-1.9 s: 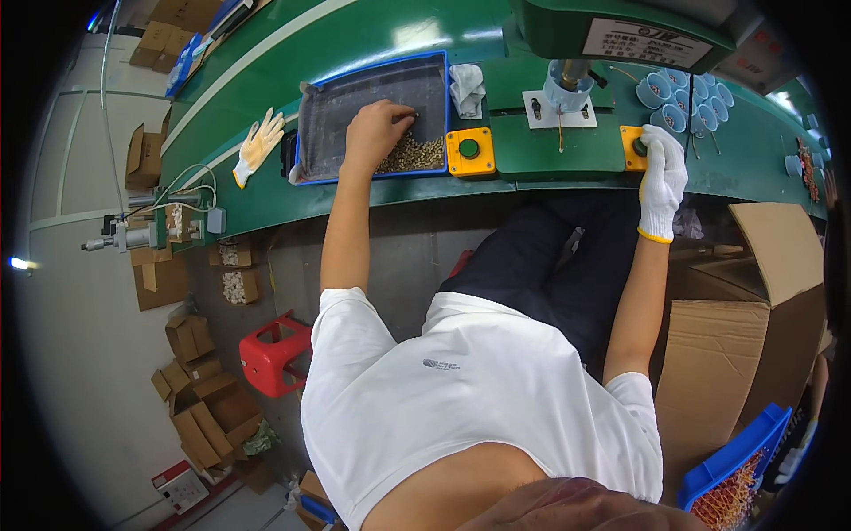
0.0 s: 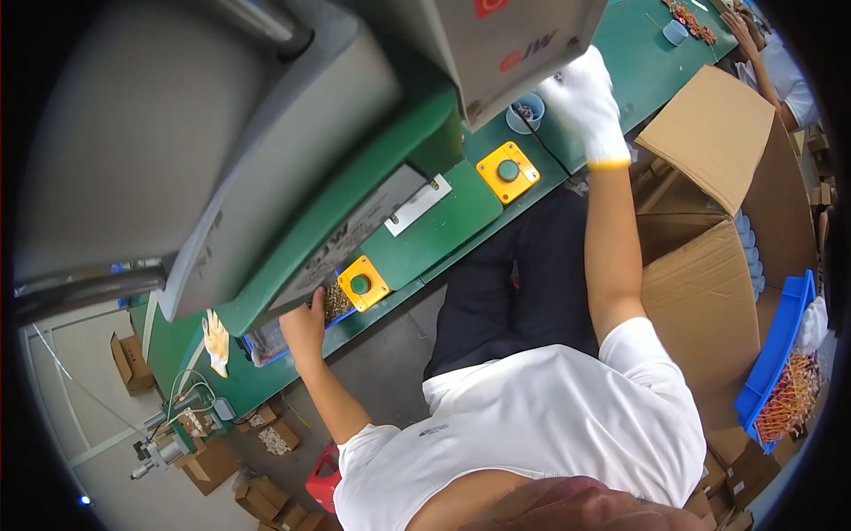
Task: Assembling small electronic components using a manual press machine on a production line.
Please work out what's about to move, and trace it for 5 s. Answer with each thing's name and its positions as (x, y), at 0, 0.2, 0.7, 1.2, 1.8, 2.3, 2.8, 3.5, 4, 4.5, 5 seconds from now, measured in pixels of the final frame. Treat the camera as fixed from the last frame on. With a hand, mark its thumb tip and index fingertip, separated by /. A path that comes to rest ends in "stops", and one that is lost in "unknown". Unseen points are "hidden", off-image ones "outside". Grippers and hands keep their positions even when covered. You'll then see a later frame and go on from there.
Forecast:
light blue plastic cup housing with wire: (525, 113) (551, 111) (423, 189) (410, 182) (410, 185) (409, 176) stops
left hand: (314, 291)/(308, 285) (323, 275)/(318, 271) (328, 270)/(324, 268) (311, 268)/(313, 266) (321, 273)/(323, 274) (366, 273)/(367, 271) (369, 270)/(370, 267) (370, 286)/(372, 283) (375, 265)/(375, 264) (377, 223)/(375, 223) (382, 227)/(377, 223)
right hand: (521, 70)/(526, 60) (550, 123)/(552, 112) (418, 204)/(434, 147) (402, 195)/(402, 137) (409, 192)/(412, 141) (524, 178)/(528, 167) (531, 26)/(542, 14) (554, 135)/(556, 126) (533, 168)/(535, 153) (526, 171)/(526, 156) (520, 185)/(522, 159)

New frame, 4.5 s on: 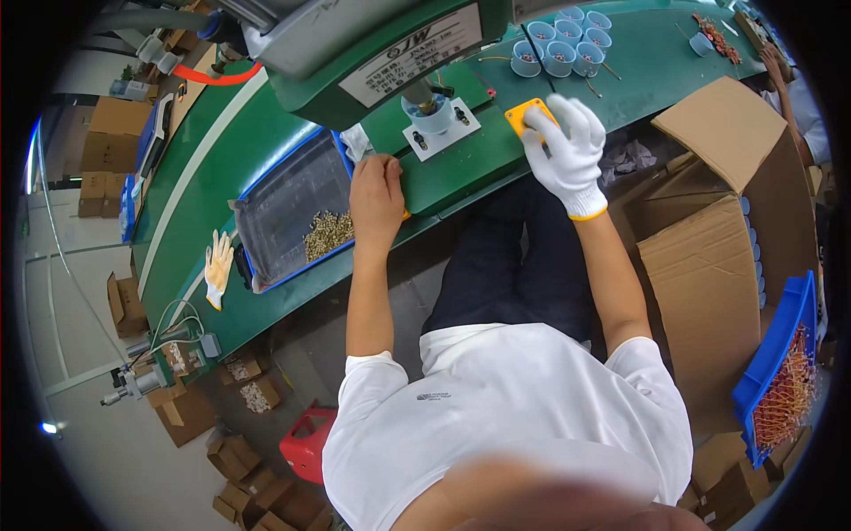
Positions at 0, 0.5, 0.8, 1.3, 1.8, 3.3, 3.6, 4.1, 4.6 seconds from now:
light blue plastic cup housing with wire: (428, 112) (428, 112) (428, 112) (431, 109) (428, 109) (427, 108) (427, 108) (427, 108) (489, 97)
left hand: (392, 164)/(389, 166) (397, 168)/(392, 165) (393, 166)/(387, 161) (422, 94)/(406, 91) (427, 102)/(412, 95) (352, 221)/(348, 207) (372, 209)/(369, 200) (378, 219)/(375, 212) (364, 229)/(360, 224)
right hand: (535, 125)/(536, 108) (529, 138)/(531, 114) (582, 137)/(563, 102) (534, 127)/(529, 108) (527, 129)/(526, 109) (530, 132)/(528, 116) (557, 114)/(549, 101) (506, 118)/(517, 84) (472, 104)/(506, 66)

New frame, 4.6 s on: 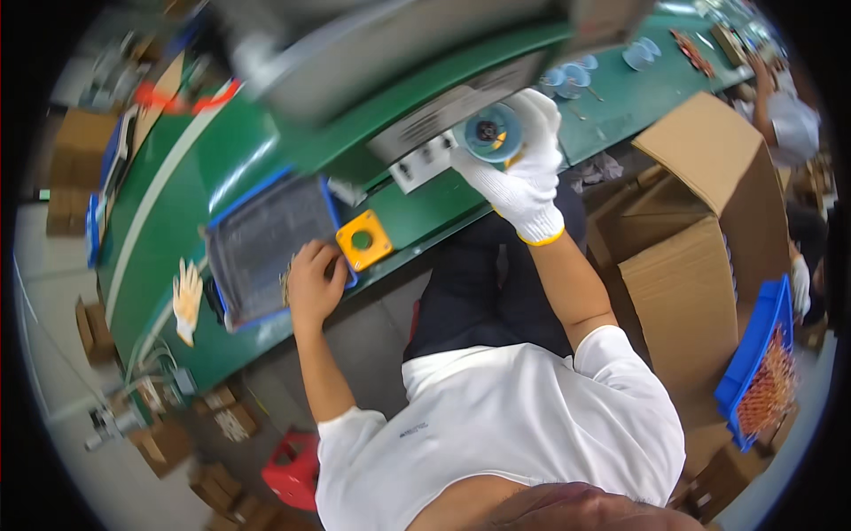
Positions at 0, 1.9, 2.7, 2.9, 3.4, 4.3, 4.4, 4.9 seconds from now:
light blue plastic cup housing with wire: (572, 81) (430, 136) (417, 135) (422, 141) (422, 141) (422, 141) (422, 141) (411, 135)
left hand: (341, 260)/(336, 255) (327, 250)/(325, 244) (346, 250)/(348, 244) (350, 253)/(352, 248) (363, 207)/(360, 210) (375, 176)/(367, 164) (384, 152)/(374, 139) (412, 131)/(402, 122)
right hand: (464, 134)/(502, 94) (416, 163)/(439, 106) (417, 153)/(427, 117) (505, 155)/(518, 132) (504, 152)/(507, 133) (513, 149)/(512, 132) stops

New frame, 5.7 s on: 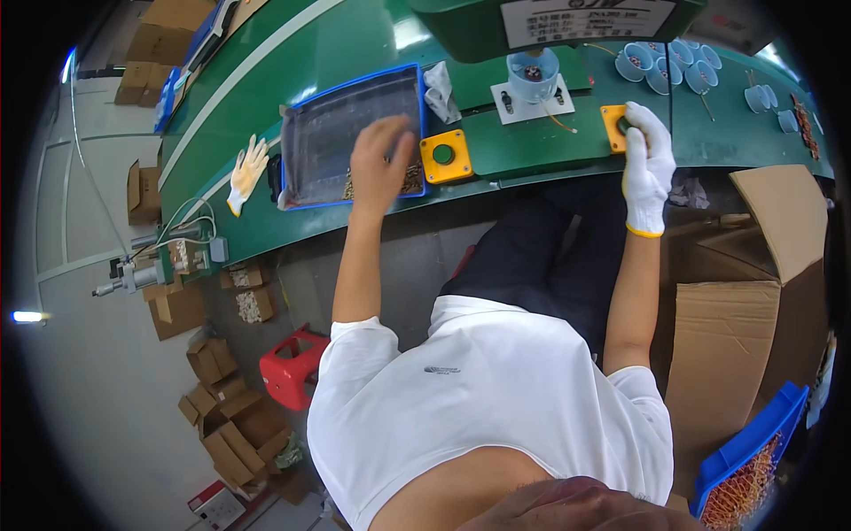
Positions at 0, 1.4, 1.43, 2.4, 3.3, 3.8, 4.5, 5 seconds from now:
light blue plastic cup housing with wire: (532, 76) (510, 64) (517, 64) hidden hidden hidden hidden hidden
light blue plastic cup housing with wire: (664, 76) (664, 76) (664, 76) (672, 78) (536, 76) stops
left hand: (418, 143)/(415, 135) (410, 165)/(406, 160) (409, 166)/(405, 161) (407, 168)/(403, 163) (413, 154)/(412, 147) (439, 131)/(439, 130) (454, 121)/(451, 113) (474, 77)/(469, 69)
right hand: (630, 126)/(627, 115) (524, 91)/(562, 40) (527, 90)/(566, 39) (677, 92)/(690, 79) (576, 100)/(596, 73) (617, 123)/(626, 107) stops

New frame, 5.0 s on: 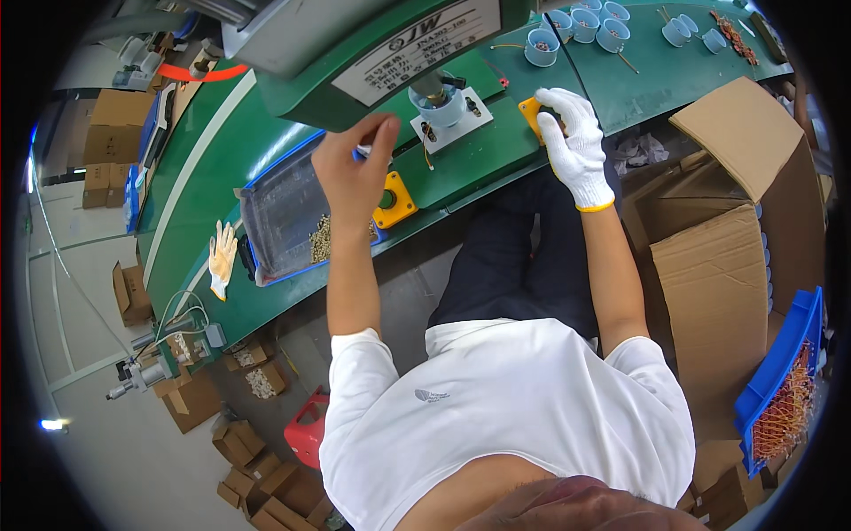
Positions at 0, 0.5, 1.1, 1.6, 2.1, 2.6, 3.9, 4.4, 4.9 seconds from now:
light blue plastic cup housing with wire: (541, 48) (541, 48) (541, 48) (541, 48) (541, 48) (541, 48) (537, 55) (450, 103) (430, 98)
left hand: (392, 120)/(385, 114) (442, 89)/(426, 81) (398, 186)/(391, 178) (322, 211)/(314, 203) (349, 208)/(347, 203) (345, 207)/(343, 201) (337, 212)/(335, 207) (334, 204)/(335, 203) (340, 209)/(339, 204)
right hand: (541, 116)/(542, 95) (543, 116)/(543, 95) (551, 115)/(548, 106) (566, 107)/(556, 95) (562, 109)/(554, 99) (525, 129)/(531, 105) (559, 50)/(557, 29) (436, 127)/(460, 71) (424, 114)/(435, 67)

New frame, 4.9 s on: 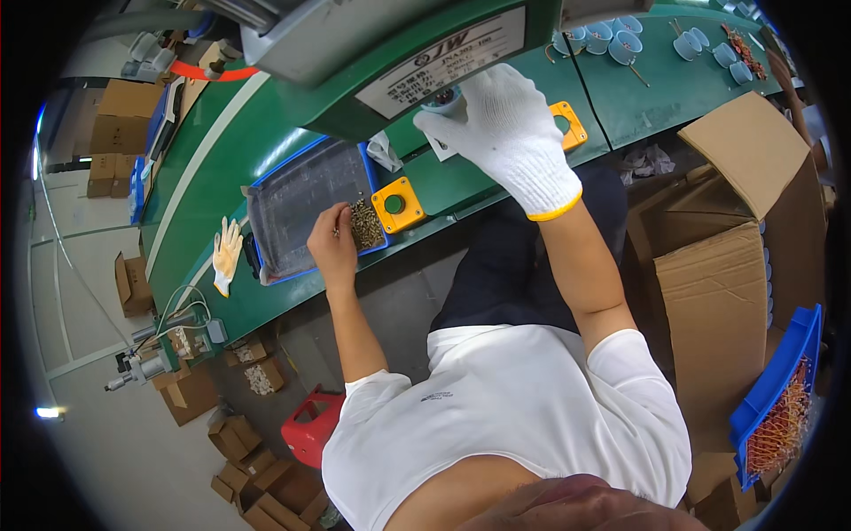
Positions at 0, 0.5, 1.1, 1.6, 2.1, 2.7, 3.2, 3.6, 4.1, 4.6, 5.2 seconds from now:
left hand: (347, 210)/(346, 206) (391, 211)/(389, 208) (406, 165)/(402, 158) (408, 170)/(402, 165) (432, 90)/(419, 82) (403, 131)/(400, 119) (374, 146)/(368, 133) (352, 228)/(350, 223) (348, 234)/(347, 227) (379, 139)/(371, 124) (456, 95)/(449, 82)
right hand: (436, 120)/(449, 72) (554, 135)/(560, 126) (546, 131)/(547, 108) (548, 128)/(550, 109) (555, 122)/(552, 102) (554, 123)/(553, 105) (561, 124)/(558, 104) (572, 120)/(567, 103) (571, 119)/(566, 100) (566, 121)/(561, 102) (565, 124)/(559, 104)

